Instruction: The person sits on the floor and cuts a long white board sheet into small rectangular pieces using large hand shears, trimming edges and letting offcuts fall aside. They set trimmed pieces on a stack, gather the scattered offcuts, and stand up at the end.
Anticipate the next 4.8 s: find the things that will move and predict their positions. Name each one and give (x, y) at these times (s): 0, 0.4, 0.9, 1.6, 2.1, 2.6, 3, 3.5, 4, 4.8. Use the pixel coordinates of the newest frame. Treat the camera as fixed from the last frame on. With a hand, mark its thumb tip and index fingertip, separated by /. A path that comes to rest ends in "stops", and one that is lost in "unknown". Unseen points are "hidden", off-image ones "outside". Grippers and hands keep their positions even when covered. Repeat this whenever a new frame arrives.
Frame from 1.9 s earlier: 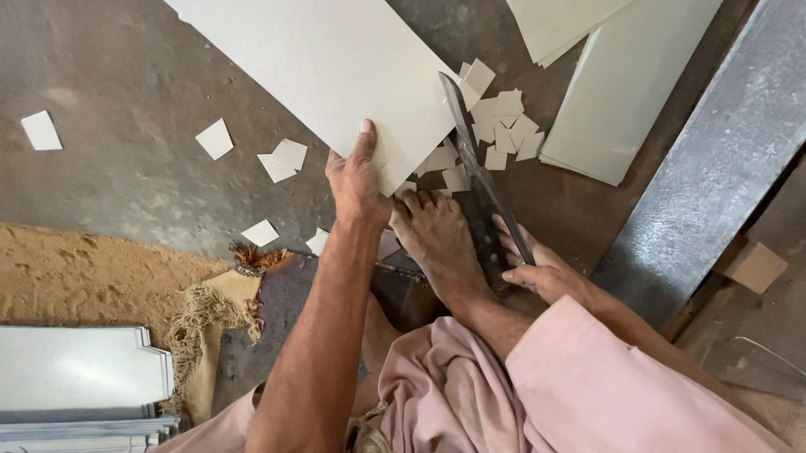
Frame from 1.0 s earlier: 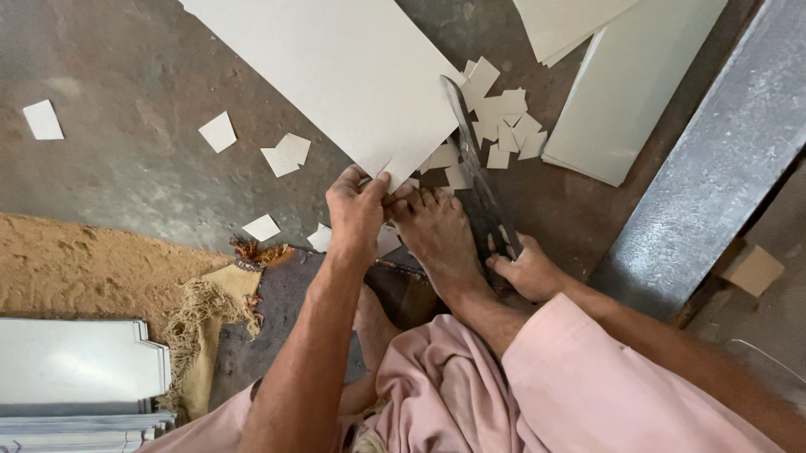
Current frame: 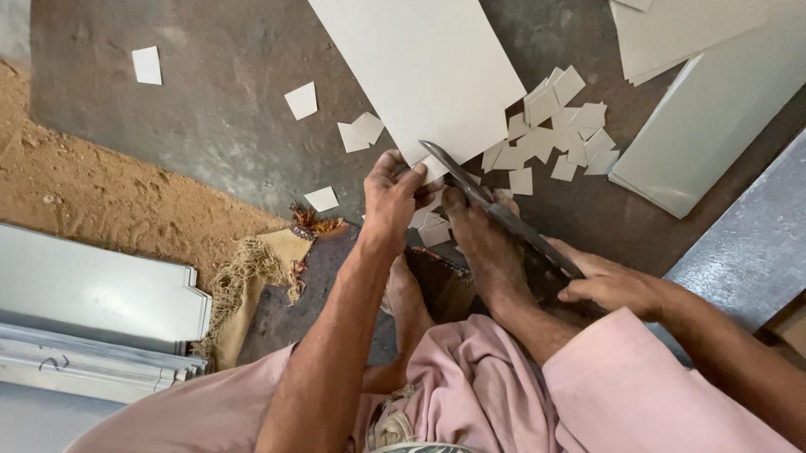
large metal hand shears: (491, 208) (503, 212) (504, 210) (491, 213) (549, 129) (582, 124) (607, 120) (591, 139) (566, 104) (542, 133)
long white sheet: (422, 57) (439, 68) (439, 63) (399, 24) (235, 23) (96, 219) (103, 222) (97, 237) (101, 183) (101, 183)
left hand: (420, 165)/(419, 161) (433, 169)/(432, 163) (435, 167)/(437, 160) (383, 84)/(369, 83) (174, 77)/(138, 60) (119, 260)/(106, 265) (234, 248)/(178, 184) (206, 280)/(167, 214) (254, 233)/(237, 205) outside
right hand: (564, 296)/(531, 243) (554, 284)/(549, 257) (546, 283)/(547, 274) (539, 271)/(537, 258) (459, 190)/(463, 177) (447, 190)/(454, 181) (502, 173)/(510, 161) (492, 189)/(496, 175) (493, 126)/(500, 124) outside

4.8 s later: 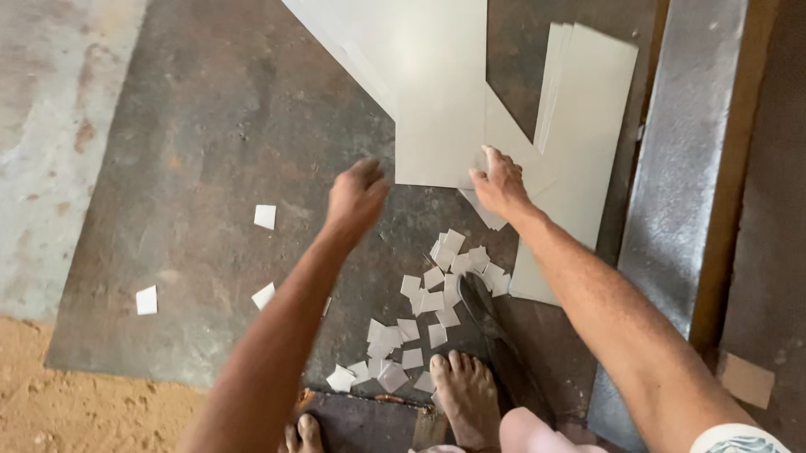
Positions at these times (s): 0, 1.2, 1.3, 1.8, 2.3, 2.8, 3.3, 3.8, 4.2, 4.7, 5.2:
long white sheet: (441, 88) (499, 258) (443, 276) (330, 382) (296, 380) (262, 325) (256, 339) (255, 338) (245, 358) (263, 375) (278, 354)
left hand: (392, 171)/(377, 150) (383, 198)/(385, 207) (350, 245)/(359, 246) (225, 387)/(234, 387) outside/(80, 446) (101, 427)/(101, 420) outside/(121, 416) outside/(116, 424) outside/(127, 404) (394, 359)/(413, 351) (406, 348)/(413, 342)
right hand: (463, 159)/(478, 126) (645, 348)/(647, 349) (632, 331)/(639, 331) (474, 285)/(473, 276) (483, 291)/(501, 264) (436, 278)/(444, 275) (441, 313)/(437, 270) (439, 307)/(436, 273) (432, 306)/(428, 283) (435, 350)/(432, 323) (496, 431)/(527, 388)

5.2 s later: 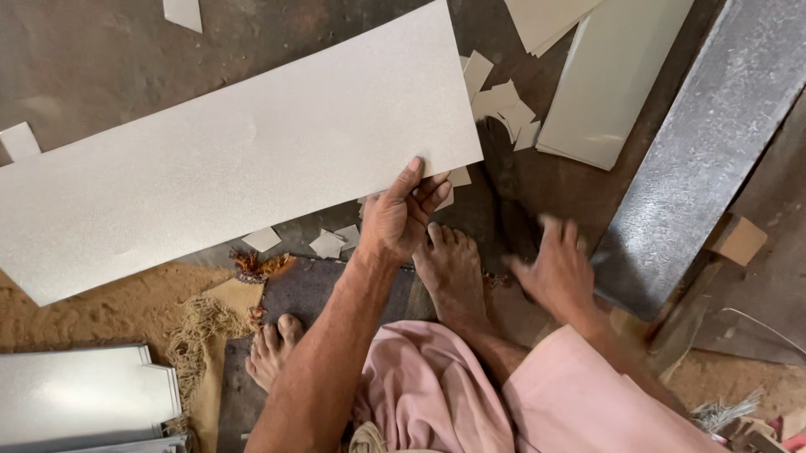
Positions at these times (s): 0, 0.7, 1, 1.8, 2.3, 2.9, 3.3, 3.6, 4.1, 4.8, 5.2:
large metal hand shears: (509, 201) (503, 203) (491, 200) (493, 200) (496, 206) (491, 205) (498, 223) (503, 238) (503, 238) (503, 238) (504, 227)
long white sheet: (233, 157) (245, 154) (253, 156) (259, 160) (261, 157) (249, 153) (204, 132) (183, 59) (451, 45) (330, 146) (320, 167)
left hand: (412, 163)/(418, 158) (425, 148)/(434, 143) (427, 155)/(440, 152) (429, 157)/(447, 158) (429, 156)/(448, 157) (429, 156)/(442, 157) (398, 130)/(397, 127) (413, 210)/(408, 195) (356, 168)/(357, 168) (319, 224)/(318, 222) (323, 231)/(324, 231)
right hand: (504, 258)/(546, 215) (522, 315)/(522, 276) (520, 307)/(517, 255) (507, 289)/(510, 260) (495, 296)/(496, 287) (493, 293)/(493, 283) (416, 245)/(416, 230) (424, 233)/(416, 203) (460, 186)/(457, 186) (456, 233)/(483, 199) (414, 246)/(411, 233)

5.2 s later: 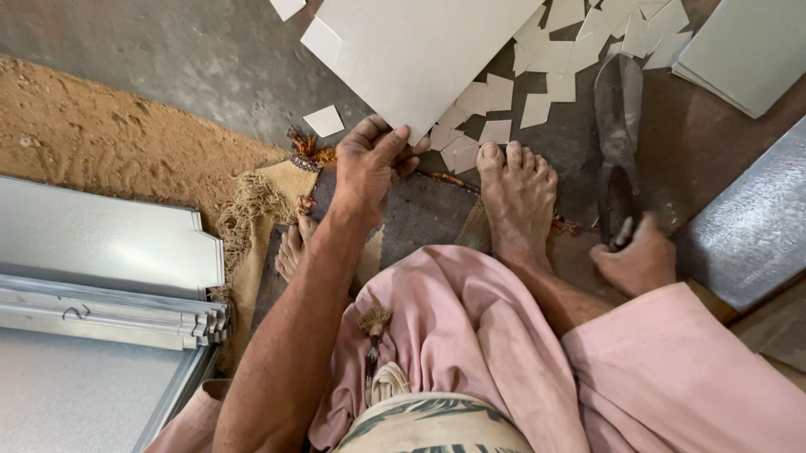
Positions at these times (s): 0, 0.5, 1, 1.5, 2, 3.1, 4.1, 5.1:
large metal hand shears: (617, 164) (532, 208) (493, 177) (489, 175) (490, 175) (489, 176) (611, 139) (575, 125)
long white sheet: (416, 44) (405, 64) (409, 70) (411, 75) (415, 71) outside outside outside
left hand: (403, 127)/(403, 127) (398, 132)/(397, 127) (402, 132)/(402, 122) (408, 134)/(407, 126) (412, 134)/(411, 130) (345, 9)/(343, 14) (423, 36)/(392, 31) (503, 88)/(492, 87)
right hand: (498, 168)/(498, 152) (589, 284)/(588, 280) (572, 256)/(550, 247) (554, 244)/(535, 229) (541, 247)/(554, 240) (544, 231)/(544, 219) (497, 163)/(503, 141) (565, 226)/(562, 206)

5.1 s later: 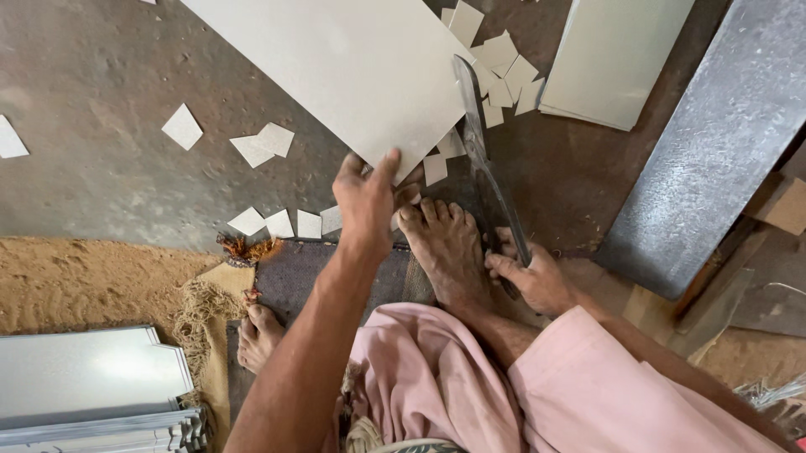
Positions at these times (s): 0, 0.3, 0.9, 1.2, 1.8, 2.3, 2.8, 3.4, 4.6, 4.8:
large metal hand shears: (480, 164) (476, 160) (476, 174) (457, 234) (432, 216) (431, 216) (429, 217) (421, 215) (523, 182) (523, 182)
long white sheet: (346, 63) (343, 62) (334, 68) (319, 90) (345, 102) (344, 102) (336, 98) (323, 84) (103, 21) (390, 179)
left hand: (393, 157)/(388, 155) (387, 167)/(390, 168) (366, 175)/(372, 171) (337, 183)/(342, 176) (348, 185)/(350, 178) (347, 187)/(350, 180) (340, 189)/(336, 188) (353, 204)/(356, 216) (39, 156)/(19, 129) (173, 237)/(194, 225)
right hand: (493, 257)/(489, 237) (482, 263)/(483, 259) (422, 222)/(417, 198) (418, 222)/(415, 205) (511, 288)/(481, 237) (488, 279)/(483, 254) (489, 278)/(487, 251) (489, 274)/(488, 255) (588, 137)/(627, 73) (639, 82)/(662, 49)

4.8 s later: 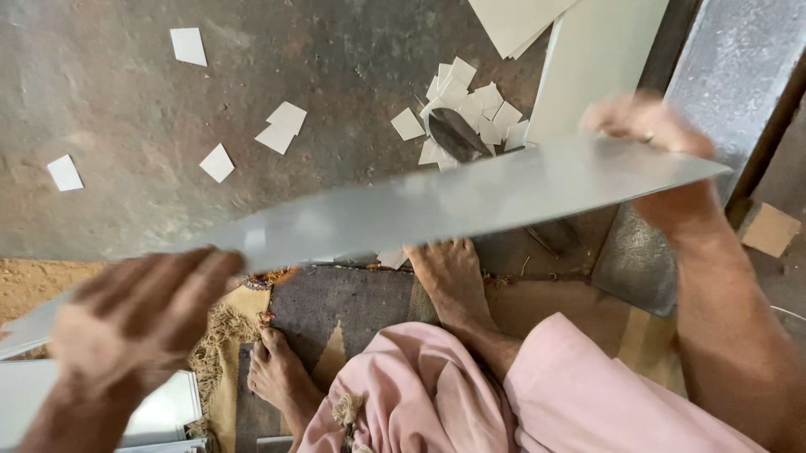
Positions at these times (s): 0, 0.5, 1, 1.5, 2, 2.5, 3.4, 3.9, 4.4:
large metal hand shears: (481, 154) (481, 154) (481, 154) (481, 154) (481, 154) (481, 154) (496, 207) (489, 218) (484, 215)
long white sheet: (390, 216) (326, 181) (341, 194) (285, 181) (278, 186) (277, 193) (269, 179) (269, 178) (278, 183)
left hand: (202, 267)/(221, 257) (170, 215)/(164, 189) (113, 287)/(115, 287) (122, 307)/(110, 301) (116, 316)/(97, 320) (426, 215)/(444, 206) (424, 165)/(435, 165) (428, 162)/(431, 156) (432, 168)/(436, 164)
right hand: (598, 135)/(613, 108) (518, 177)/(534, 173) (485, 187)/(486, 187) (448, 165)/(453, 156) (444, 167)/(452, 158) (448, 179)/(456, 163) (527, 271)/(544, 268) (529, 326)/(527, 316) (518, 330)/(508, 267)

